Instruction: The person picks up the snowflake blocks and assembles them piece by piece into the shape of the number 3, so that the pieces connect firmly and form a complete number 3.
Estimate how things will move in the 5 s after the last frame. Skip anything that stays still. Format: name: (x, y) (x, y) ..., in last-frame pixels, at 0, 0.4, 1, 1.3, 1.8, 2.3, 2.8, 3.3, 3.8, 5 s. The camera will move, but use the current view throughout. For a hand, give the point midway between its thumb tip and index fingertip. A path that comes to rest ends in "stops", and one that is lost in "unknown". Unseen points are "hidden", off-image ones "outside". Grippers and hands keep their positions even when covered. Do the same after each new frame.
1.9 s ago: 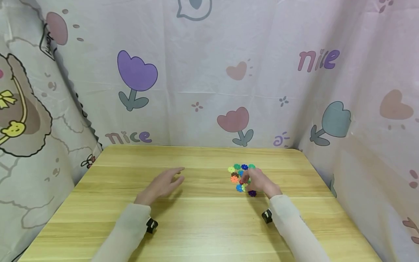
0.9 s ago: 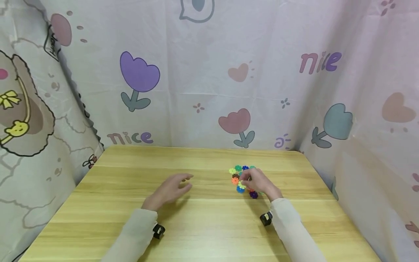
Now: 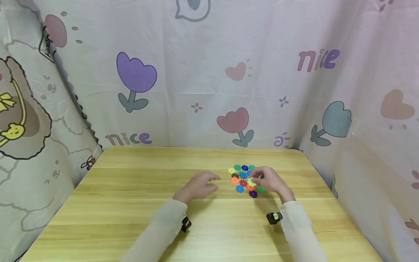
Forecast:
yellow snowflake block: (251, 182) (257, 184) (258, 183) (261, 182) (261, 181) (261, 181) (256, 180) (247, 180) (240, 179) (227, 179)
light blue snowflake block: (240, 189) (240, 189) (240, 189) (240, 189) (240, 190) (239, 190) (233, 188) (229, 185) (221, 183) (213, 184)
left hand: (215, 185) (230, 189) (238, 193) (240, 193) (240, 193) (237, 194) (233, 193) (227, 187) (220, 183) (210, 184)
right hand: (248, 181) (254, 182) (255, 181) (258, 180) (258, 180) (257, 179) (252, 179) (243, 179) (237, 179) (225, 181)

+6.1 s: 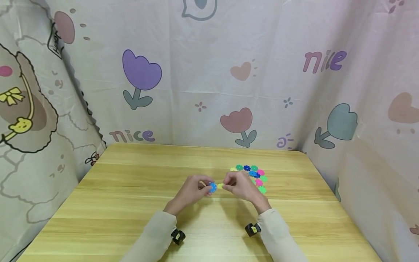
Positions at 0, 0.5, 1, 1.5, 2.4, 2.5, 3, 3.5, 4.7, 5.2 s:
light blue snowflake block: (213, 187) (214, 189) (213, 189) (213, 190) (213, 188) (212, 188) (213, 187) (209, 185) (205, 180) (205, 181)
right hand: (219, 189) (219, 191) (218, 191) (218, 193) (215, 191) (216, 190) (217, 189) (224, 182) (246, 185) (247, 187)

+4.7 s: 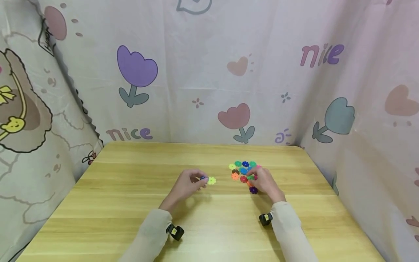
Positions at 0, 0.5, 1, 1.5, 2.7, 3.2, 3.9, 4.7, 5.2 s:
light green snowflake block: (251, 178) (252, 179) (251, 181) (249, 180) (229, 179) (223, 182) (221, 183) (219, 181) (220, 178)
right hand: (245, 181) (245, 183) (245, 184) (243, 180) (224, 180) (219, 184) (217, 185) (215, 182) (217, 178)

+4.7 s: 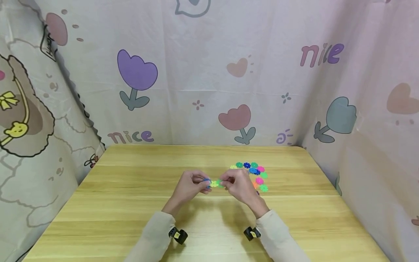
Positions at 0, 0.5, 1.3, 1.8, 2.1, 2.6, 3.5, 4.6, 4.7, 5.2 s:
light blue snowflake block: (207, 180) (207, 178) (206, 186) (202, 186) (203, 187) (203, 187) (202, 183) (206, 187) (207, 189) (208, 191)
orange snowflake block: hidden hidden hidden hidden (251, 186) (246, 184) (225, 181) stops
right hand: (215, 184) (218, 180) (216, 182) (239, 183) (246, 186) (243, 185) (222, 183) stops

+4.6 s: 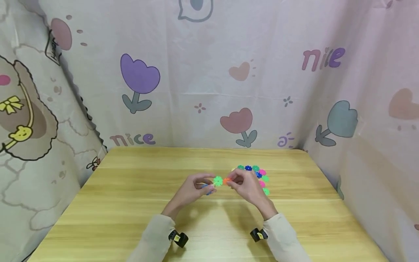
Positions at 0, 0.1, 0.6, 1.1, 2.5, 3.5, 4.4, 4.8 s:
yellow snowflake block: (213, 187) (215, 188) hidden hidden (206, 192) (206, 194) (207, 197) (206, 198)
light blue snowflake block: (208, 191) (209, 192) (210, 194) (207, 195) (204, 199) (204, 201) stops
light green snowflake block: (218, 181) (219, 182) (218, 182) (217, 182) (207, 185) (208, 185) (212, 186) (212, 187)
orange snowflake block: (227, 181) (227, 181) (226, 182) (224, 181) (211, 180) (214, 182) (219, 186) (220, 189)
purple snowflake block: hidden hidden hidden hidden (257, 197) (244, 188) (228, 183) (226, 186)
right hand: (222, 185) (224, 184) (223, 187) (222, 187) (251, 198) (240, 190) (223, 184) (221, 186)

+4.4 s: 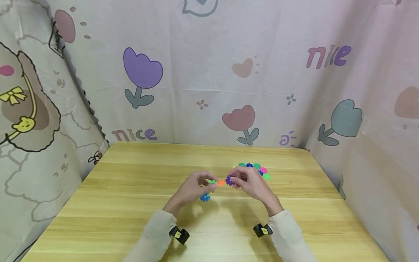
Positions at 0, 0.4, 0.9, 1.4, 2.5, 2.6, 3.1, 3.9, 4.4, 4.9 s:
yellow snowflake block: (208, 194) (207, 195) (206, 196) (211, 198) (208, 197) (208, 195) (210, 196) (212, 198) stops
light blue snowflake block: (206, 197) (205, 199) (203, 200) (207, 204) (207, 205) (207, 203) (210, 203) (212, 206) stops
light green snowflake block: (213, 183) (213, 184) (211, 186) (213, 187) (210, 191) (210, 190) (210, 190) (212, 192) stops
purple snowflake block: (230, 180) (227, 183) (225, 184) (225, 182) (218, 177) (218, 176) (218, 176) (219, 178) stops
orange snowflake block: hidden hidden hidden hidden (255, 185) (254, 185) (252, 188) (246, 184) (239, 178) (232, 178)
left hand: (215, 186) (215, 188) (213, 189) (216, 187) (213, 179) (213, 179) (212, 177) (214, 180) stops
right hand: (225, 181) (223, 183) (219, 184) (221, 183) (251, 188) (251, 189) (248, 191) (241, 184) (234, 179) (228, 181)

